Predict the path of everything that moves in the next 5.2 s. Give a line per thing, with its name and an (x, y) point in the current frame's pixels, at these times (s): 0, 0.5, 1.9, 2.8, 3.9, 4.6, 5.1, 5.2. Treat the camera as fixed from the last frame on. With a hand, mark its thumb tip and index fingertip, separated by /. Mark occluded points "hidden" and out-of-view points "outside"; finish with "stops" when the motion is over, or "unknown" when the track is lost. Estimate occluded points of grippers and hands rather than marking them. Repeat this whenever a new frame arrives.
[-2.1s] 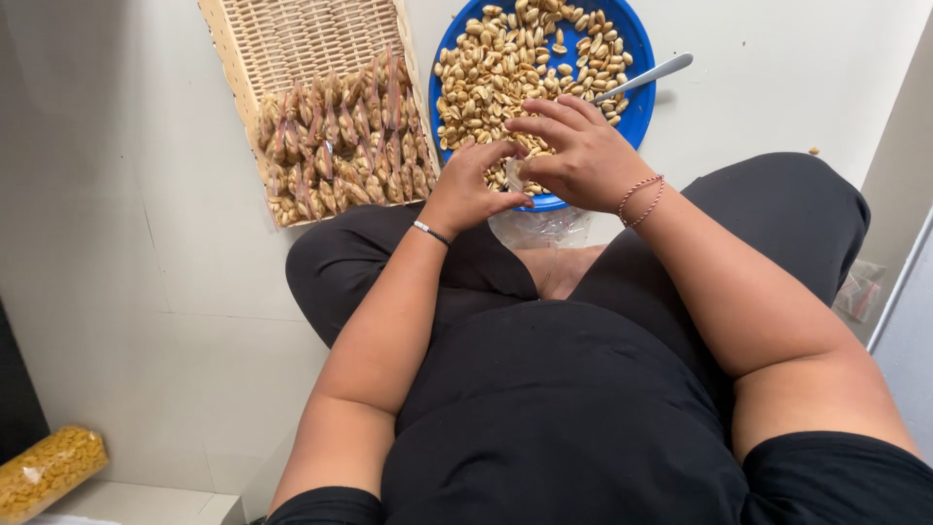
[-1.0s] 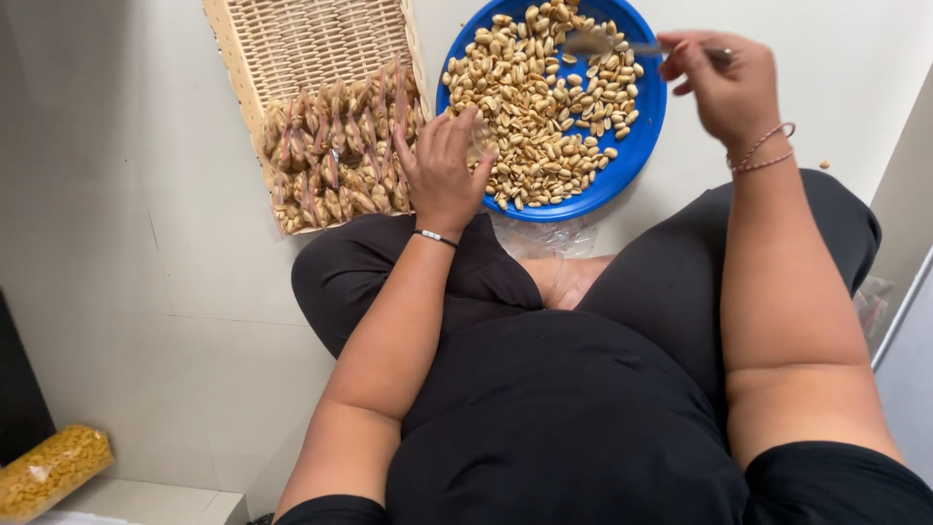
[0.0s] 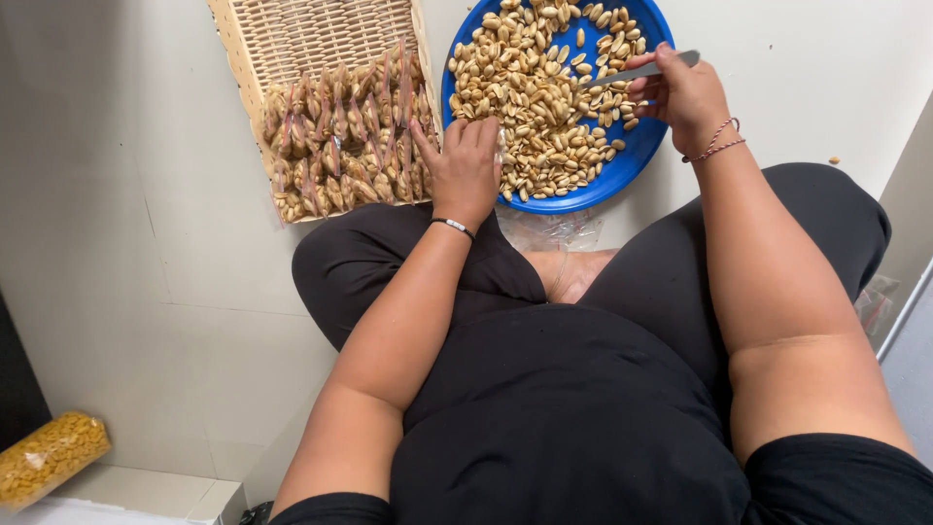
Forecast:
metal spoon: (618, 77) (651, 68) (600, 109) (589, 131) (661, 72) (659, 71) (608, 107) (608, 108)
small clear plastic bag: (496, 146) (500, 138) (512, 140) (515, 144) stops
left hand: (493, 161)/(492, 122) (517, 155)/(502, 114) (525, 164)/(512, 118) stops
right hand: (663, 44)/(632, 65) (710, 20)/(665, 49) (611, 84)/(602, 98) (599, 115)/(598, 123) (688, 40)/(677, 57) (713, 24)/(679, 49) (633, 86)/(621, 92) (631, 85)/(621, 91)

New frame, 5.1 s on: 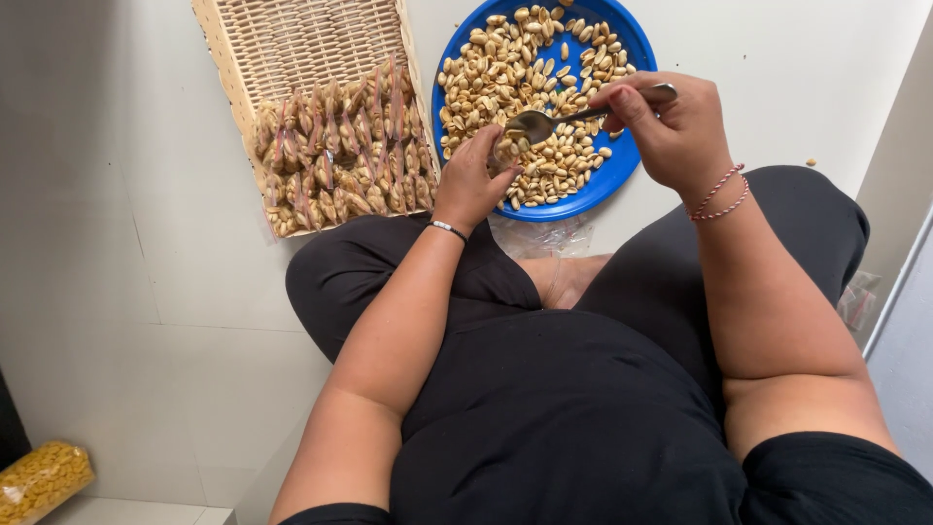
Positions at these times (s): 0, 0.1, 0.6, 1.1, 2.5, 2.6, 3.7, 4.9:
metal spoon: (586, 114) (586, 115) (620, 85) (632, 94) (614, 111) stops
small clear plastic bag: (504, 152) (504, 152) (505, 150) (498, 149) (515, 169) (515, 171) (517, 176) (519, 161)
left hand: (513, 171)/(501, 130) (513, 170)/(501, 131) (515, 169)/(502, 132) (509, 160)/(511, 108) (517, 159)/(517, 148) (517, 160)/(519, 149) (519, 165)/(520, 152) (506, 149)/(509, 148)
right hand: (608, 93)/(598, 99) (606, 92)/(598, 99) (671, 40)/(642, 63) (670, 63)/(672, 74) (531, 157)/(534, 154) (530, 161)/(533, 158) (534, 166)/(539, 164) (524, 183)/(514, 151)

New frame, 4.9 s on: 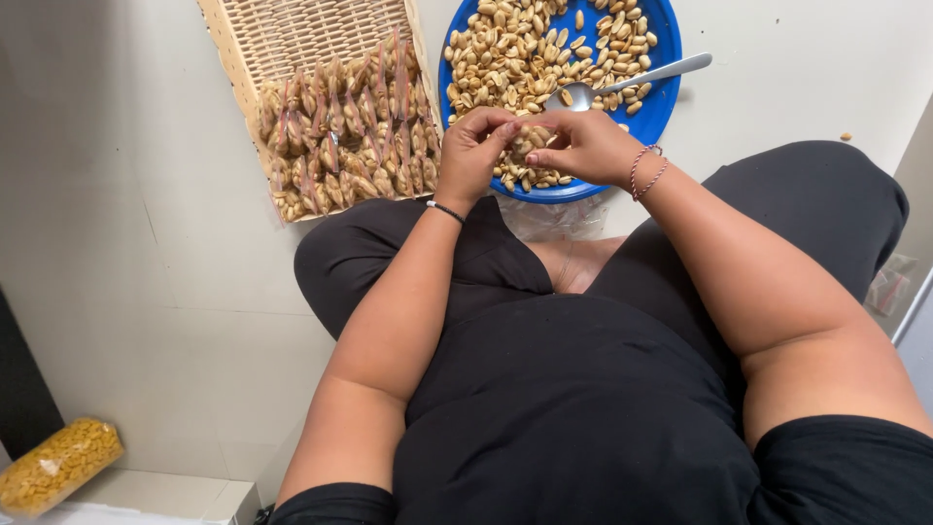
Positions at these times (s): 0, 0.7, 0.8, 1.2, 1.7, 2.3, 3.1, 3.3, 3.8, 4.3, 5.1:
small clear plastic bag: (528, 141) (388, 62) (345, 34) (369, 22) (391, 23) stops
small clear plastic bag: hidden hidden hidden hidden hidden hidden hidden hidden hidden (592, 198) (566, 200)
left hand: (513, 129)/(516, 127) (373, 53)/(384, 56) (332, 24)/(333, 21) (364, 7)/(366, 22) (311, 62)/(317, 68) (335, 97)/(344, 100) (362, 116)/(367, 114) (370, 117)/(370, 118) (379, 113)/(380, 118) (555, 194)/(557, 186) (566, 206)/(563, 181)
right hand: (533, 163)/(522, 131) (589, 122)/(586, 116) (579, 127)/(576, 124) (523, 131)/(519, 120) (515, 123)/(520, 117) (462, 457)/(462, 477) (542, 209)/(541, 204) (541, 209)/(538, 212) (536, 206)/(533, 204) (606, 192)/(617, 192) (587, 200)/(586, 196)

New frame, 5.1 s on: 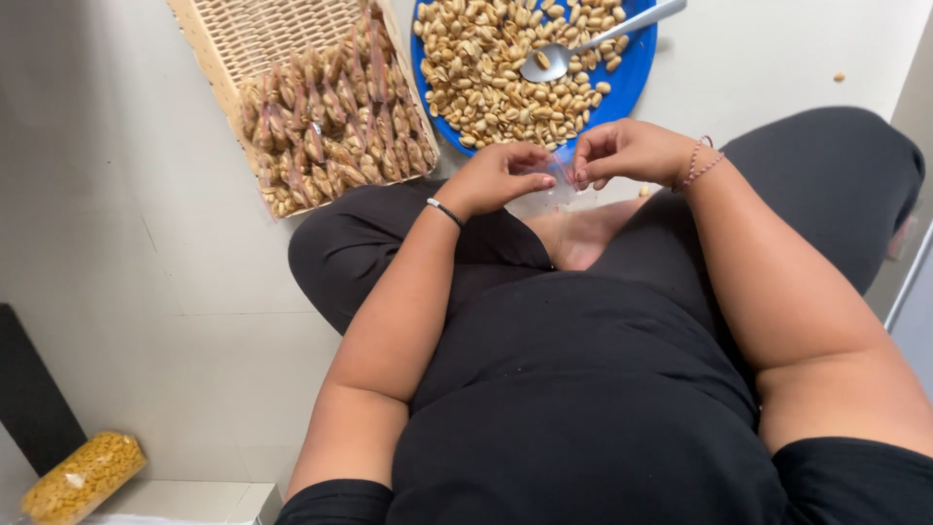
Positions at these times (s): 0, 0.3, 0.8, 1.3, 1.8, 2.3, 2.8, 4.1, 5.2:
metal spoon: (604, 36) (604, 36) (604, 36) (604, 36) (604, 36) (604, 36) (604, 36) (604, 41) (607, 56)
small clear plastic bag: (557, 181) (545, 155) (530, 134) (532, 137) (531, 140) (526, 138) (528, 140) (437, 97) (476, 111)
left hand: (557, 187)/(554, 161) (527, 159)/(531, 159) (549, 147)/(521, 155) (529, 137)/(529, 144) (522, 145)/(517, 157) (534, 148)/(541, 100) (537, 151)/(537, 100) (478, 104)/(439, 65) (515, 120)/(485, 76)
right hand: (578, 179)/(577, 175) (577, 158)/(562, 154) (551, 138)/(550, 140) (545, 146)/(539, 146) (545, 135)/(549, 142) (549, 145)/(544, 131) (538, 155)/(534, 138) (663, 3)/outside (670, 3)/(647, 25)

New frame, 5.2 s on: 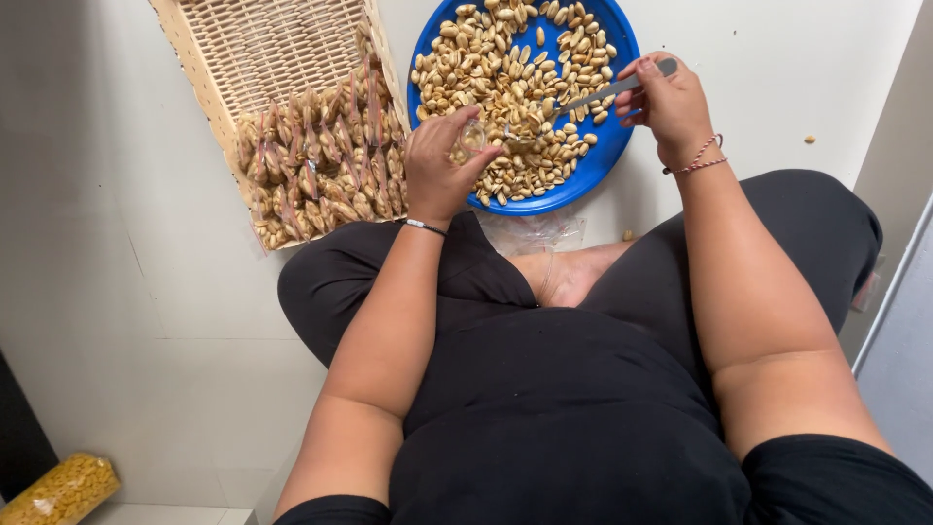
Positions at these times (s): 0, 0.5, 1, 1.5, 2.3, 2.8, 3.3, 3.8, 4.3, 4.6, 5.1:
metal spoon: (589, 99) (595, 92) (570, 110) (565, 121) (563, 133) (562, 137) (552, 141) (563, 146) (555, 149) (540, 156) (546, 148)
small clear plastic bag: (468, 143) (485, 142) (492, 143) (497, 144) (496, 142) (498, 145) (500, 148) (495, 148) (497, 149) (499, 152) (483, 144)
left hand: (504, 153)/(477, 111) (509, 152)/(485, 115) (516, 158)/(493, 120) (503, 159)/(495, 122) (528, 156)/(496, 122) (526, 156)/(496, 123) (535, 168)/(505, 120) (528, 155)/(506, 116) (522, 149)/(504, 116) (523, 154)/(508, 119) (516, 145)/(499, 121)
right hand: (646, 57)/(625, 74) (660, 45)/(634, 64) (603, 77)/(596, 89) (585, 97)/(586, 103) (585, 114)/(590, 120) (584, 127)/(581, 125) (572, 133)/(567, 131) (587, 142)/(581, 139) (572, 155)/(565, 150) (551, 163)/(548, 158) (566, 160)/(555, 150)

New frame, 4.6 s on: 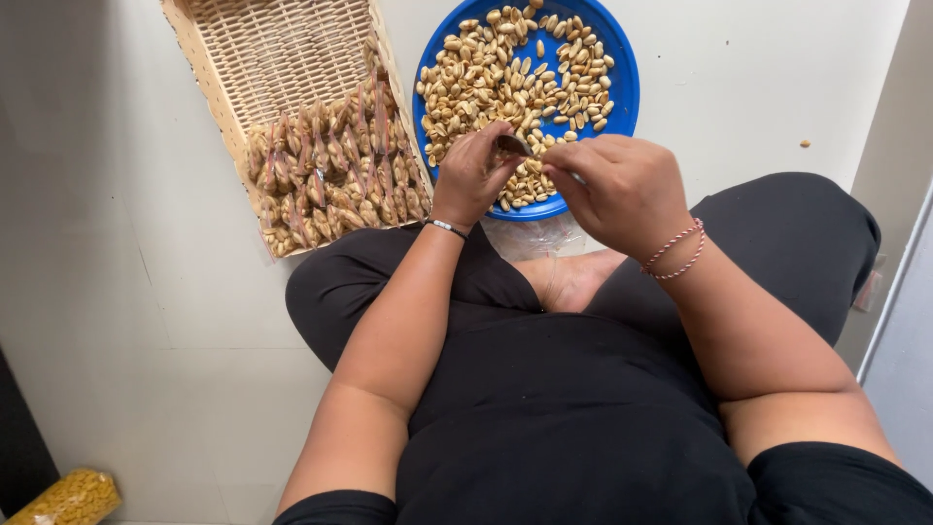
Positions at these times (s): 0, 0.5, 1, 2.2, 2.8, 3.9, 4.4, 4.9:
metal spoon: (538, 157) (542, 150) (605, 80) (599, 99) (555, 141) (523, 168) (611, 99) (622, 91)
small clear plastic bag: (499, 156) (483, 148) (478, 134) (495, 140) (494, 143) (491, 152) (489, 146) (492, 142)
left hand: (523, 158)/(507, 124) (515, 149)/(498, 125) (503, 145)/(477, 115) (508, 154)/(497, 117) (515, 153)/(496, 120) (512, 155)/(497, 124) (504, 156)/(490, 123) (509, 153)/(499, 118)
right hand: (550, 165)/(546, 160) (564, 162)/(553, 152) (643, 60)/(632, 65) (639, 63)/(629, 75) (582, 136)/(574, 134) (542, 183)/(536, 180) (641, 78)/(636, 84) (676, 50)/(660, 64)

